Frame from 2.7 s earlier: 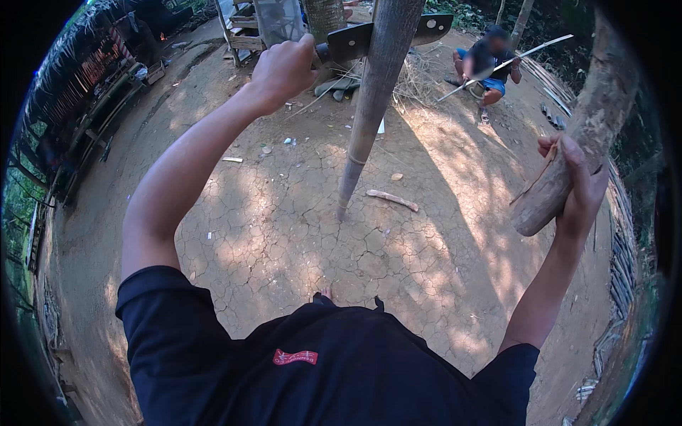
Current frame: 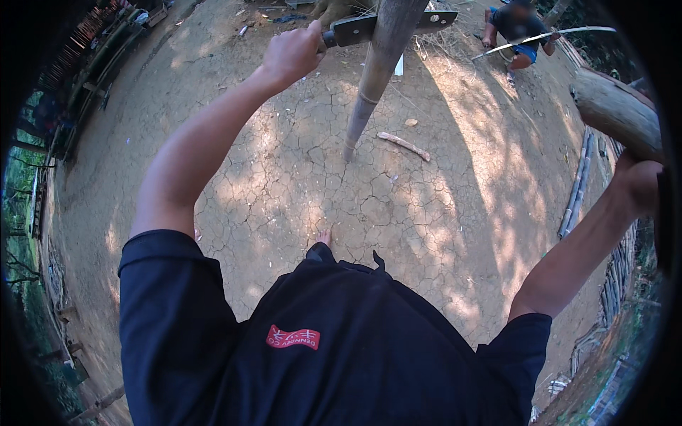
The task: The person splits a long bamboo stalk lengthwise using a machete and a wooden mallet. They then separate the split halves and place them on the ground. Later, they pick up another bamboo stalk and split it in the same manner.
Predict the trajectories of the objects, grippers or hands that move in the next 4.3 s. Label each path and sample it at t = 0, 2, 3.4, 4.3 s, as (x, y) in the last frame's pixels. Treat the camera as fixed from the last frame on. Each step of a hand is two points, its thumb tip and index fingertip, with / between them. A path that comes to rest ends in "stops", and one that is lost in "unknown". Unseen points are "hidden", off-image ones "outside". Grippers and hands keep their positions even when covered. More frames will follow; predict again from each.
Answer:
machete: (354, 31) (335, 69) (340, 98) (296, 98)
wooden log mallet: hidden (448, 102) (396, 142) (397, 147)
left hand: (316, 52)/(309, 40) (311, 89)/(307, 83) (323, 116)/(314, 103) (202, 58)/(255, 28)

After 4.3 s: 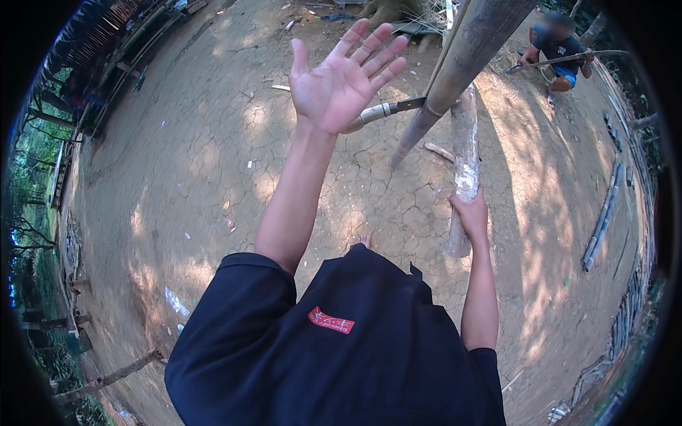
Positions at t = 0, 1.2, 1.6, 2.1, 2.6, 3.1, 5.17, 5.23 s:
machete: (399, 106) (407, 114) (404, 93) (401, 101) (402, 110) (396, 117) (402, 176) (397, 166)
wooden log mallet: (465, 165) (464, 187) (610, 170) (481, 128) (452, 138) (543, 98) (495, 215) (495, 215)
left hand: (293, 42)/(363, 23) (386, 130)/(377, 114) (385, 103)/(381, 95) (392, 100)/(390, 95) (394, 104)/(391, 101) (395, 114)/(391, 110) (428, 140)/(413, 148) (428, 143)/(414, 152)
right hand: (450, 195)/(465, 188) (446, 200)/(461, 196) (583, 107)/(596, 105) (496, 129)/(503, 121) (472, 145)/(478, 135) (511, 68)/(514, 65) (512, 155)/(526, 148) (513, 121)/(524, 113)

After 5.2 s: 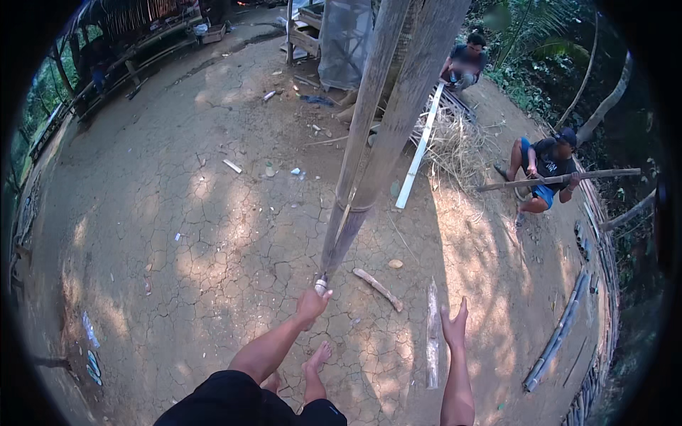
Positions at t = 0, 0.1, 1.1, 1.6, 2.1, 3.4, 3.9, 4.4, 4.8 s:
long bamboo stalk: (368, 165) (368, 165) outside outside hidden hidden hidden hidden hidden
right hand: (438, 311)/(462, 301) (449, 279)/(471, 265) unknown

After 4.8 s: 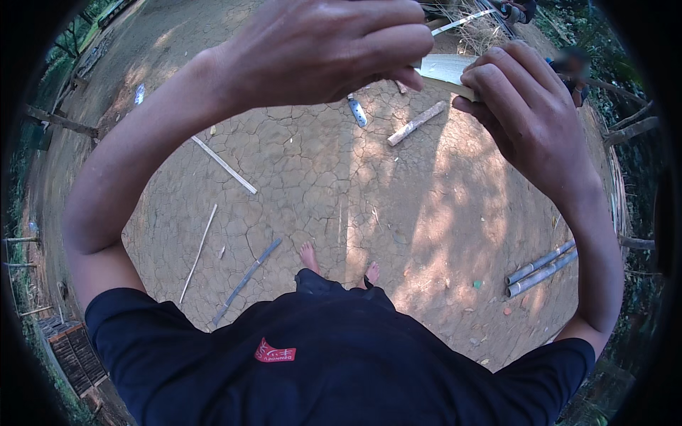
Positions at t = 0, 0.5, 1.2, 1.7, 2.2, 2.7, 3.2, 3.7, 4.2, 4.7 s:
long bamboo stalk: (442, 68) (331, 148) (340, 196) (342, 193) (376, 172) (386, 170) (388, 170) (383, 176) (369, 178) (368, 188)
left hand: (414, 87)/(387, 40) (324, 268)/(306, 259) (314, 279)/(310, 257) (323, 288)/(332, 287) (279, 285)/(279, 290) (257, 283)/(257, 286) (252, 282)/(250, 284) (265, 288)/(264, 291) (327, 281)/(333, 283) (344, 274)/(350, 283)
right hand: (460, 105)/(471, 83) (339, 296)/(352, 267) (344, 255)/(327, 259) (351, 280)/(342, 278) (406, 284)/(407, 288) (426, 283)/(429, 286) (430, 282)/(435, 285) (417, 288)/(421, 291) (371, 275)/(369, 284) (364, 262)/(362, 274)

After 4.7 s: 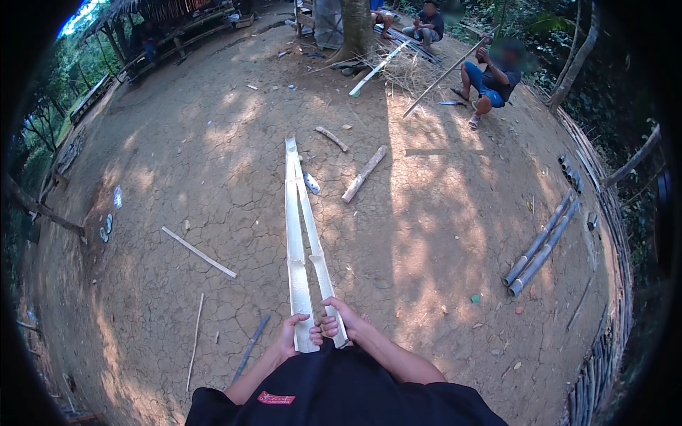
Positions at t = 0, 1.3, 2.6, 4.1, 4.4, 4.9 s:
long bamboo stalk: (307, 234) (327, 315) (321, 301) (342, 268) (365, 283) (378, 290)
left hand: (308, 316)/(317, 324) (302, 405)/(298, 402) (318, 395)/(312, 392) (357, 347)/(350, 349) (381, 348)/(374, 352) (284, 375)/(283, 380)
right hand: (323, 301)/(325, 313) (332, 351)/(334, 349) (339, 367)/(349, 363) (350, 369)/(362, 368) (374, 371)/(374, 374) (395, 362)/(382, 367)

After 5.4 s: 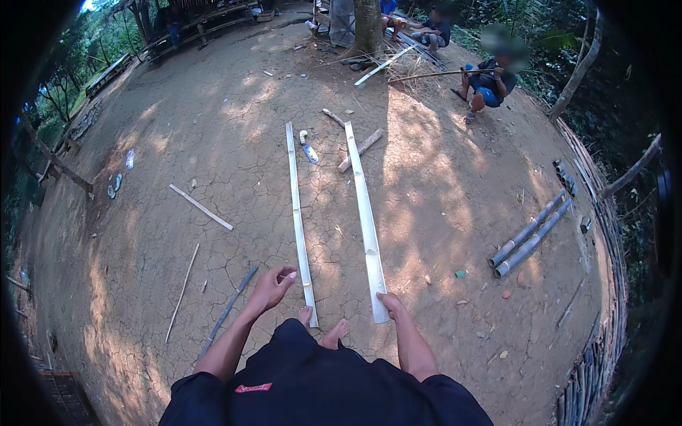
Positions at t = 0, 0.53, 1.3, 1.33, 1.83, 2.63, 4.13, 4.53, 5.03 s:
long bamboo stalk: (364, 213) (365, 214) (364, 224) (361, 224) (325, 228) (303, 244) (305, 223) (319, 198) (341, 194)
split bamboo half: (297, 222) (297, 222) (297, 222) (297, 222) (297, 222) (297, 222) (302, 229) (321, 207) (333, 206)
left hand: (293, 277)/(293, 274) (446, 387)/(485, 378) (238, 359)/(239, 360) (241, 354)/(243, 355) (223, 338)/(226, 341) (247, 361)/(242, 361) (271, 339)/(268, 342) (257, 276)/(262, 280) (312, 242)/(312, 251)
right hand: (376, 293)/(373, 298) (382, 303)/(380, 307) (381, 298)/(383, 310) (380, 298)/(382, 310) (352, 317)/(357, 337) (318, 309)/(321, 318) (319, 295)/(318, 305) (344, 268)/(353, 282) (374, 265)/(382, 278)

